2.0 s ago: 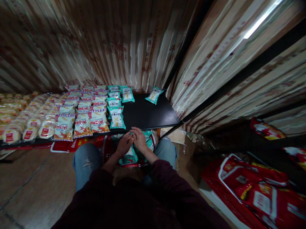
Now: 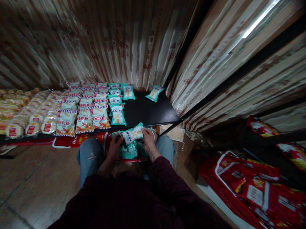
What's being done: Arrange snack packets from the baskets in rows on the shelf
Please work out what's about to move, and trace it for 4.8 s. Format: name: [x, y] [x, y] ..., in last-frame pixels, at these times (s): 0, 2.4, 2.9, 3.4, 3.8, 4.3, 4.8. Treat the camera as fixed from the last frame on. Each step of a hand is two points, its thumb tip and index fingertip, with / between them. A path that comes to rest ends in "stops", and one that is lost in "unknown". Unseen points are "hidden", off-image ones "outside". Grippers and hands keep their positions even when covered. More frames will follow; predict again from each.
teal snack packet: [133, 134] [133, 136] [136, 136] [142, 134] [143, 131] [142, 120] [138, 110]
right hand: [142, 129]/[142, 130] [138, 146]/[135, 139] [135, 148]/[140, 134] [141, 142]/[147, 133] [145, 137]/[149, 129] [146, 125]/[147, 119] [142, 114]/[143, 109]

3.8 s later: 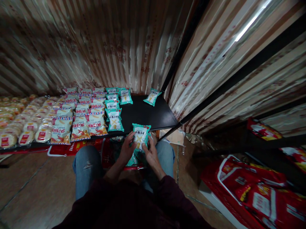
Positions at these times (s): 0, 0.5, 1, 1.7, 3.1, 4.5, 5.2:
teal snack packet: [141, 137] [140, 125] [135, 115] [131, 105] [127, 98] stops
left hand: [136, 143]/[135, 133] [135, 135]/[135, 126] [134, 125]/[131, 117] [131, 116]/[128, 108] [131, 103]/[128, 102] [132, 110]/[131, 108] [133, 131]/[136, 128]
right hand: [143, 143]/[147, 134] [144, 130]/[145, 124] [140, 119]/[140, 114] [135, 108]/[135, 105] [131, 103]/[131, 100] [134, 108]/[135, 104] [135, 129]/[130, 125]

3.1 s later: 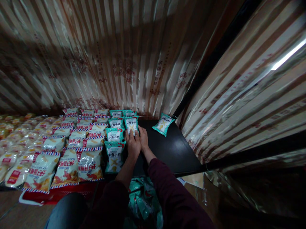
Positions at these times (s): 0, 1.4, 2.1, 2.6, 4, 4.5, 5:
left hand: [136, 134]/[133, 130] [138, 143]/[136, 138] [137, 180]/[141, 172] [128, 205]/[132, 196] unknown
right hand: [137, 131]/[137, 126] [139, 138]/[141, 132] [140, 173]/[134, 165] [130, 204]/[125, 192] [129, 208]/[125, 194] [121, 202]/[121, 189] unknown

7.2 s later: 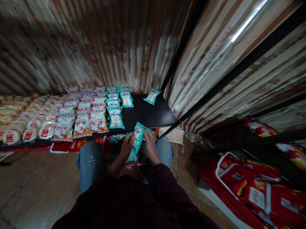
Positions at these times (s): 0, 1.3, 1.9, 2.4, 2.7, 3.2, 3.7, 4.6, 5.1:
teal snack packet: [138, 137] [135, 135] [135, 133] [137, 129] [138, 127] [137, 122] [134, 114] [130, 107] [129, 106]
left hand: [133, 138]/[134, 136] [137, 145]/[134, 139] [138, 145]/[136, 139] [134, 138]/[132, 128] [136, 137]/[132, 128] [135, 134]/[133, 125] [133, 124]/[131, 116] [133, 116]/[129, 109] [132, 115]/[129, 109]

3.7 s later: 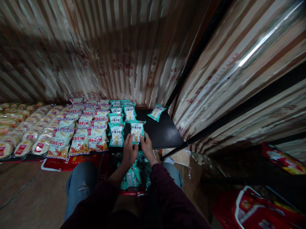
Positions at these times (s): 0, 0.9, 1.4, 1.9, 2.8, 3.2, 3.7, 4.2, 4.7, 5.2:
teal snack packet: [137, 132] [132, 123] stops
left hand: [135, 144]/[133, 134] [135, 134]/[131, 126] [134, 133]/[131, 126] [134, 133]/[131, 126] [135, 148]/[136, 140] [138, 161]/[139, 151] [123, 179]/[125, 167] [119, 173]/[121, 172] [120, 169]/[122, 168] [126, 165]/[126, 165]
right hand: [141, 135]/[141, 131] [137, 126]/[137, 122] [136, 126]/[136, 122] [135, 123]/[136, 119] [138, 136]/[140, 130] [138, 151]/[135, 144] [131, 175]/[130, 165] [132, 172]/[130, 163] [130, 171]/[131, 161] [124, 179]/[129, 162]

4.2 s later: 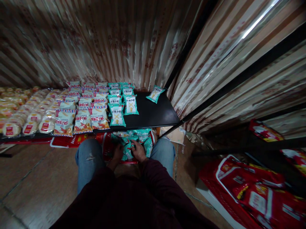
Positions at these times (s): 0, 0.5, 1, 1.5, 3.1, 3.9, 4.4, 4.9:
teal snack packet: [127, 151] [127, 149] [129, 146] [132, 144] [137, 139] [136, 137] stops
left hand: [122, 148]/[123, 148] [122, 144]/[124, 144] [127, 140]/[128, 141] [124, 142]/[125, 143] [134, 146]/[135, 140] [136, 144]/[133, 137] unknown
right hand: [132, 147]/[131, 140] [131, 146]/[131, 138] [126, 151]/[130, 138] [133, 144]/[135, 137] [140, 143]/[142, 135] [142, 143]/[141, 136] [144, 143]/[141, 138] [141, 145]/[139, 138]

